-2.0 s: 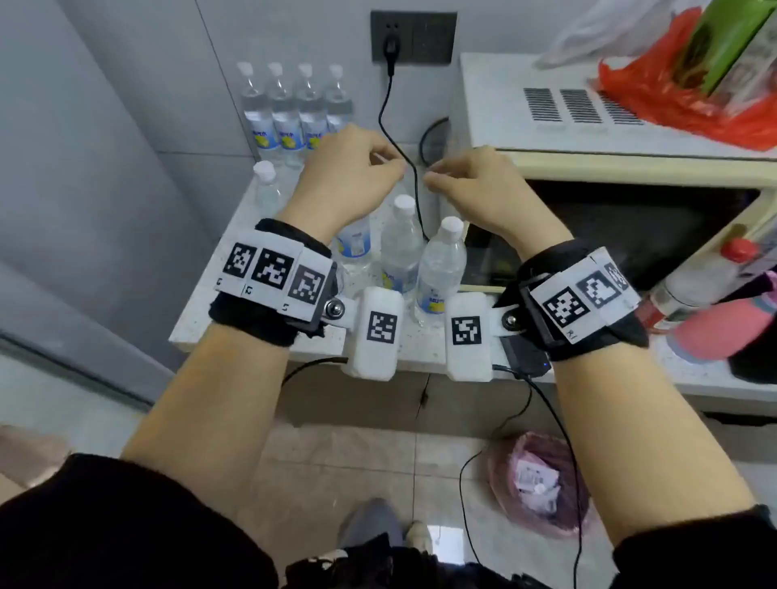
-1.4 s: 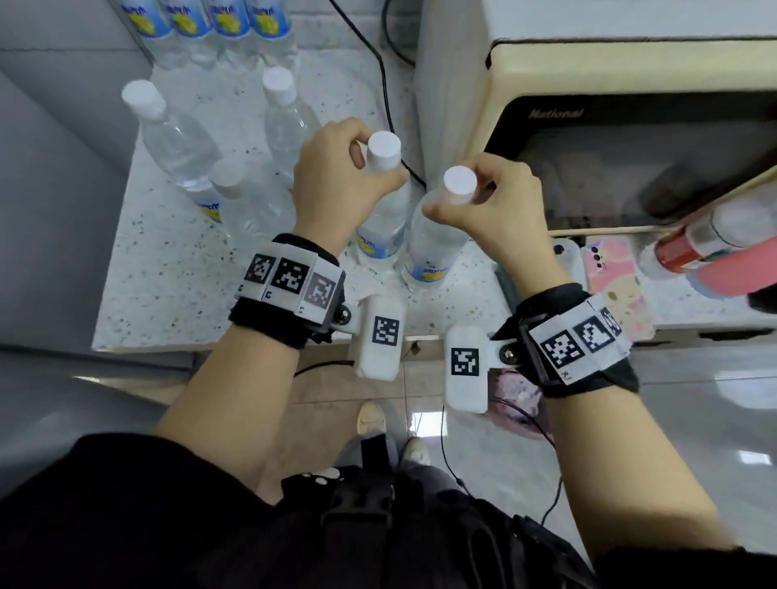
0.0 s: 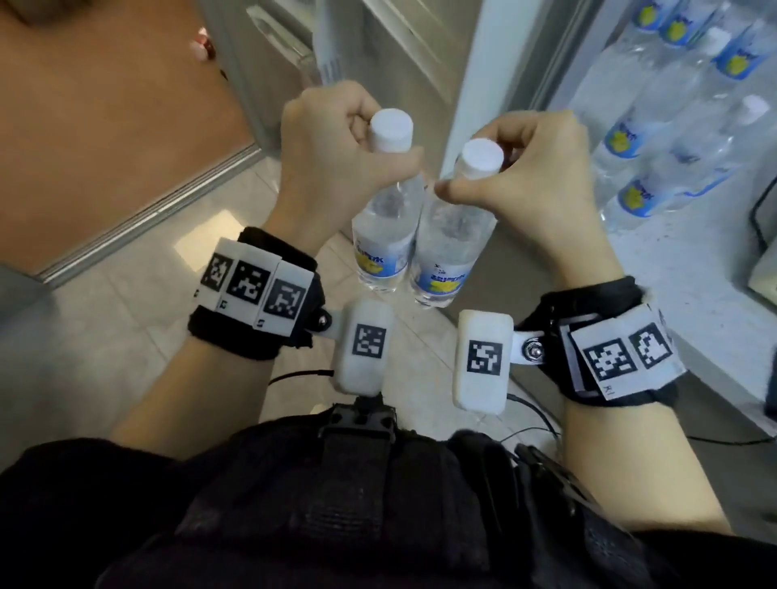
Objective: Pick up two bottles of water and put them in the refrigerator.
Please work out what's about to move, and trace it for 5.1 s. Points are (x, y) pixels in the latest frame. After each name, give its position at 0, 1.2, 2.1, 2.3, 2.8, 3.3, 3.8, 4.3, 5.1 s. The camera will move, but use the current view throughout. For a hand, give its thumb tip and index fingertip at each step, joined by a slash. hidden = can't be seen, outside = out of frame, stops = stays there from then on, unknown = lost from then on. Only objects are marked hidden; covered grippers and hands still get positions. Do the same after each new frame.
clear water bottle with white cap: (387, 213) (379, 83) (372, 109) stops
clear water bottle with white cap: (454, 231) (400, 86) (397, 163) stops
clear water bottle with white cap: (680, 168) (680, 168) (680, 168) (680, 168) (680, 168) (680, 168) (669, 172) (661, 177) (554, 274)
clear water bottle with white cap: (722, 170) (722, 170) (722, 170) (722, 170) (722, 170) (722, 170) (722, 170) (708, 158) (615, 273)
left hand: (423, 147)/(379, 142) (396, 88)/(395, 64) (386, 39)/(392, 63) (448, 80)/(439, 108) (676, 246)/(658, 257) (712, 161)/(708, 131) (748, 140)/(725, 119) (731, 142)/(718, 144) (618, 255)/(602, 251)
right hand: (437, 186)/(465, 174) (423, 66)/(440, 69) (427, 124)/(422, 143) (448, 130)/(433, 136) (660, 299)/(654, 289) (757, 223)/(773, 209) outside (760, 103)/(747, 118) (638, 220)/(644, 230)

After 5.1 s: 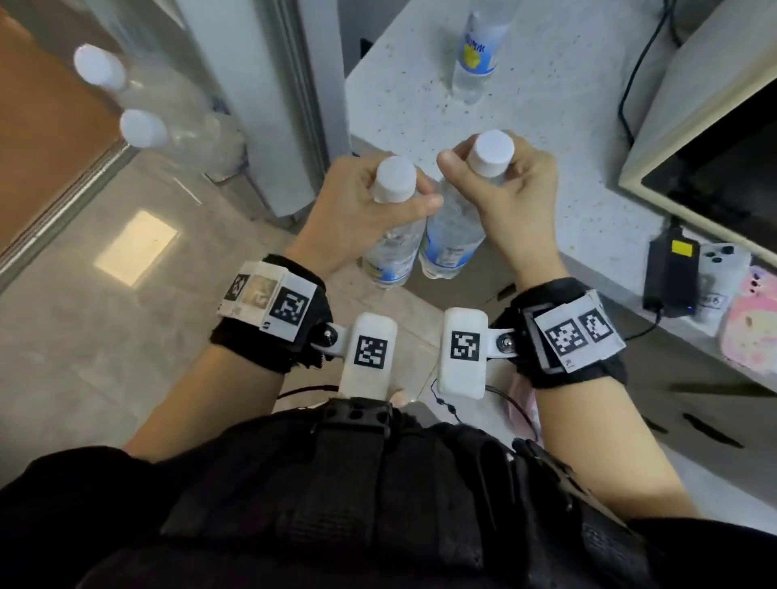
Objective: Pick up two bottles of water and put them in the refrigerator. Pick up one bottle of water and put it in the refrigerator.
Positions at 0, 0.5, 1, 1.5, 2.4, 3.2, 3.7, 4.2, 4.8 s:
clear water bottle with white cap: (393, 231) (213, 279) outside outside (79, 21) (58, 36) stops
clear water bottle with white cap: (463, 213) (285, 263) outside outside (109, 61) (73, 58) stops
left hand: (434, 200)/(422, 198) (202, 244)/(194, 247) outside outside (51, 7)/outside (36, 20)/(57, 29) (360, 205)/(369, 213) (542, 182)/(553, 181) (522, 51)/(499, 30)
right hand: (442, 156)/(455, 165) (177, 256)/(210, 252) outside outside (41, 24)/(85, 25) (51, 60)/(73, 74) (351, 234)/(353, 228) (540, 209)/(542, 200) (582, 96)/(578, 93)

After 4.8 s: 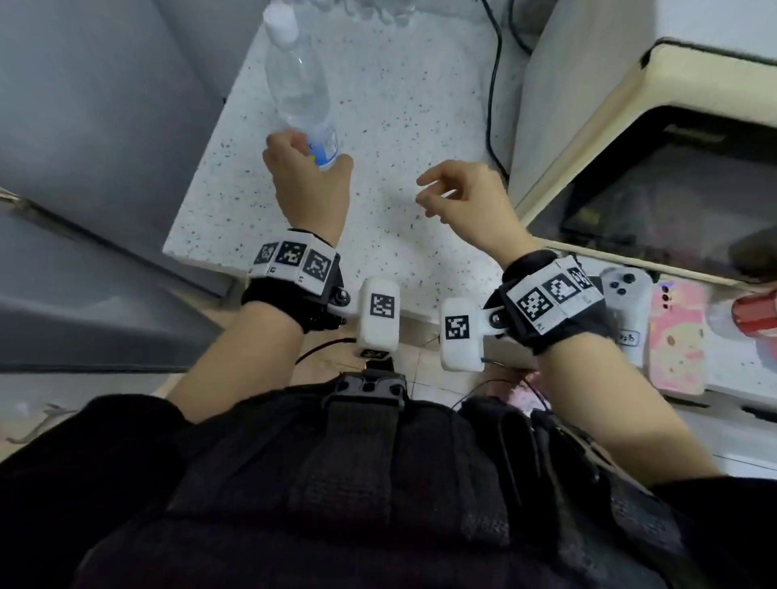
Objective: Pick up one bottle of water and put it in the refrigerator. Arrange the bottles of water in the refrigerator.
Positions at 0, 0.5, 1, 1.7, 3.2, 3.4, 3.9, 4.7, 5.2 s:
clear water bottle with white cap: (300, 92) (302, 94) (313, 191) (129, 510) outside outside outside outside outside
left hand: (343, 160)/(309, 145) (333, 92)/(277, 68) (347, 190)/(284, 172) (126, 558)/(81, 520) outside outside outside outside outside
right hand: (421, 195)/(419, 188) (403, 153)/(398, 149) (390, 221)/(382, 217) (186, 484)/(158, 514) outside outside outside outside outside

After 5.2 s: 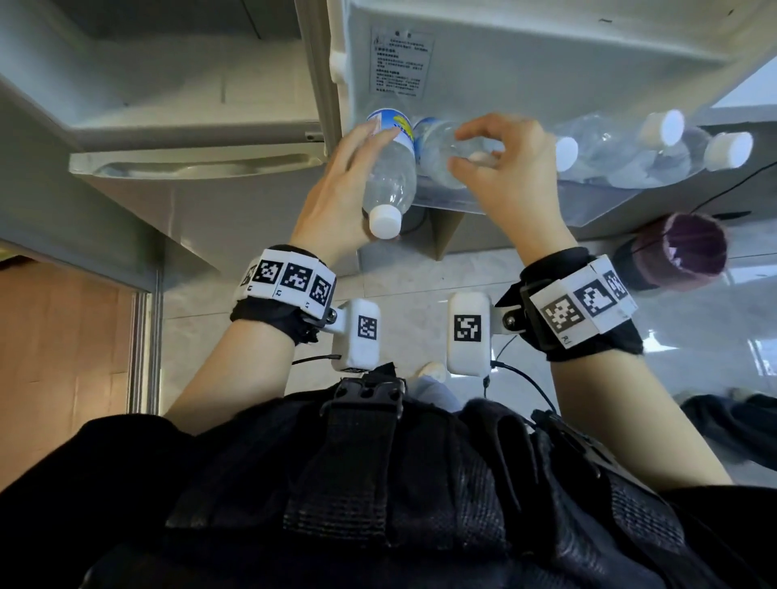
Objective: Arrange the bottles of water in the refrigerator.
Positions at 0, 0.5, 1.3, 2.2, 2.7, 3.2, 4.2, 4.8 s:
clear water bottle with white cap: (447, 153) (474, 164) (457, 154) (456, 153) (459, 153) (454, 152) (429, 156) (429, 156)
clear water bottle with white cap: (390, 170) (381, 151) (394, 88) (392, 73) (414, 69) (390, 101) (367, 100) (367, 100)
left hand: (391, 231)/(388, 136) (415, 201)/(340, 119) (425, 71)/(401, 41) outside outside (410, 59)/(379, 55) (615, 182)/(621, 135) (646, 158)/(637, 123)
right hand: (456, 158)/(453, 140) (546, 155)/(538, 143) (471, 165)/(473, 144) (464, 165)/(479, 139) (466, 176)/(482, 140) (468, 171)/(480, 134) (711, 167)/(720, 133) (673, 159)/(690, 139)

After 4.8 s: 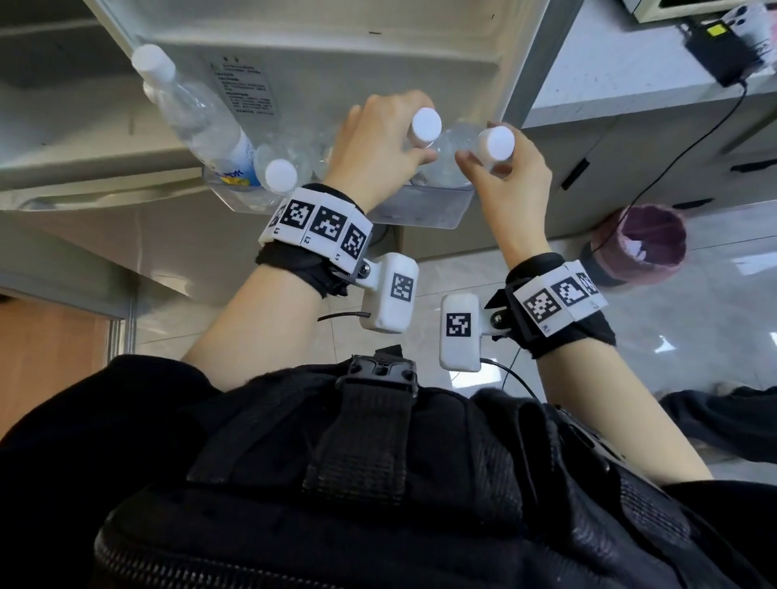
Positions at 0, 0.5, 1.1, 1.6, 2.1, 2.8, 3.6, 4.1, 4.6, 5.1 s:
clear water bottle with white cap: (415, 143) (387, 140) (388, 136) (366, 151) stops
clear water bottle with white cap: (467, 152) (437, 129) (436, 136) (434, 149) (431, 147) (431, 147) (431, 147) (431, 147) (431, 147) (424, 157)
clear water bottle with white cap: (277, 168) (277, 168) (277, 168) (277, 173) (277, 179) (254, 137) (228, 136) stops
clear water bottle with white cap: (322, 158) (322, 158) (322, 158) (322, 158) (304, 169) (270, 143) (274, 140) (263, 147) (273, 152) (278, 146)
clear water bottle with white cap: (200, 121) (200, 121) (200, 121) (200, 121) (200, 121) (200, 121) (200, 121) (178, 126) (174, 134) (150, 138)
left hand: (438, 148)/(426, 117) (416, 80)/(386, 58) (422, 78)/(385, 56) (341, 90)/(321, 85) (298, 215)/(274, 159) (264, 102)/(243, 81) (255, 87)/(229, 101) (145, 44)/(133, 34) (181, 84)/(154, 71) (184, 73)/(171, 46)
right hand: (460, 147)/(484, 127) (422, 80)/(445, 95) (411, 76)/(456, 108) (419, 97)/(458, 86) (346, 192)/(332, 150) (279, 106)/(303, 88) (281, 108)/(298, 72) (262, 98)/(295, 79) (274, 103)/(309, 88) (357, 101)/(368, 95)

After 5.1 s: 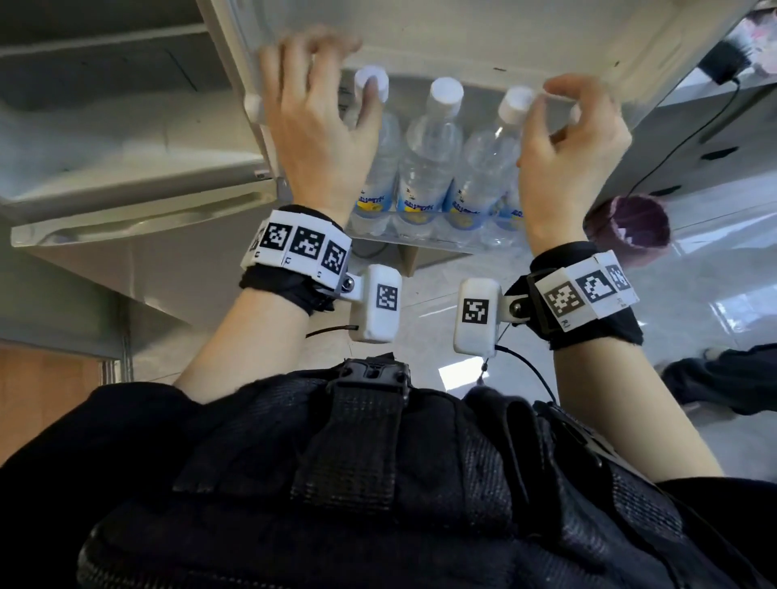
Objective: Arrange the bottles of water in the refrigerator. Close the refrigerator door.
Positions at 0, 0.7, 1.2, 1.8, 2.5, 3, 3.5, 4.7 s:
clear water bottle with white cap: (516, 194) (503, 161) (504, 166) hidden hidden hidden hidden hidden
clear water bottle with white cap: (560, 153) (552, 167) (553, 183) (592, 191) (592, 191) hidden hidden hidden
grey refrigerator door: (455, 67) (455, 67) (455, 67) (455, 82) (495, 154) (380, 307) (180, 273) (35, 58)
left hand: (363, 80)/(350, 53) (541, 113)/(505, 88) (536, 114)/(500, 87) (597, 95)/(578, 98) (731, 193)/(693, 194) (521, 436)/(438, 423) outside outside
right hand: (546, 100)/(540, 95) (565, 118)/(584, 122) (560, 123)/(581, 130) (666, 86)/(669, 73) (670, 226)/(669, 199) (540, 419)/(515, 368) (196, 446)/(209, 449) outside

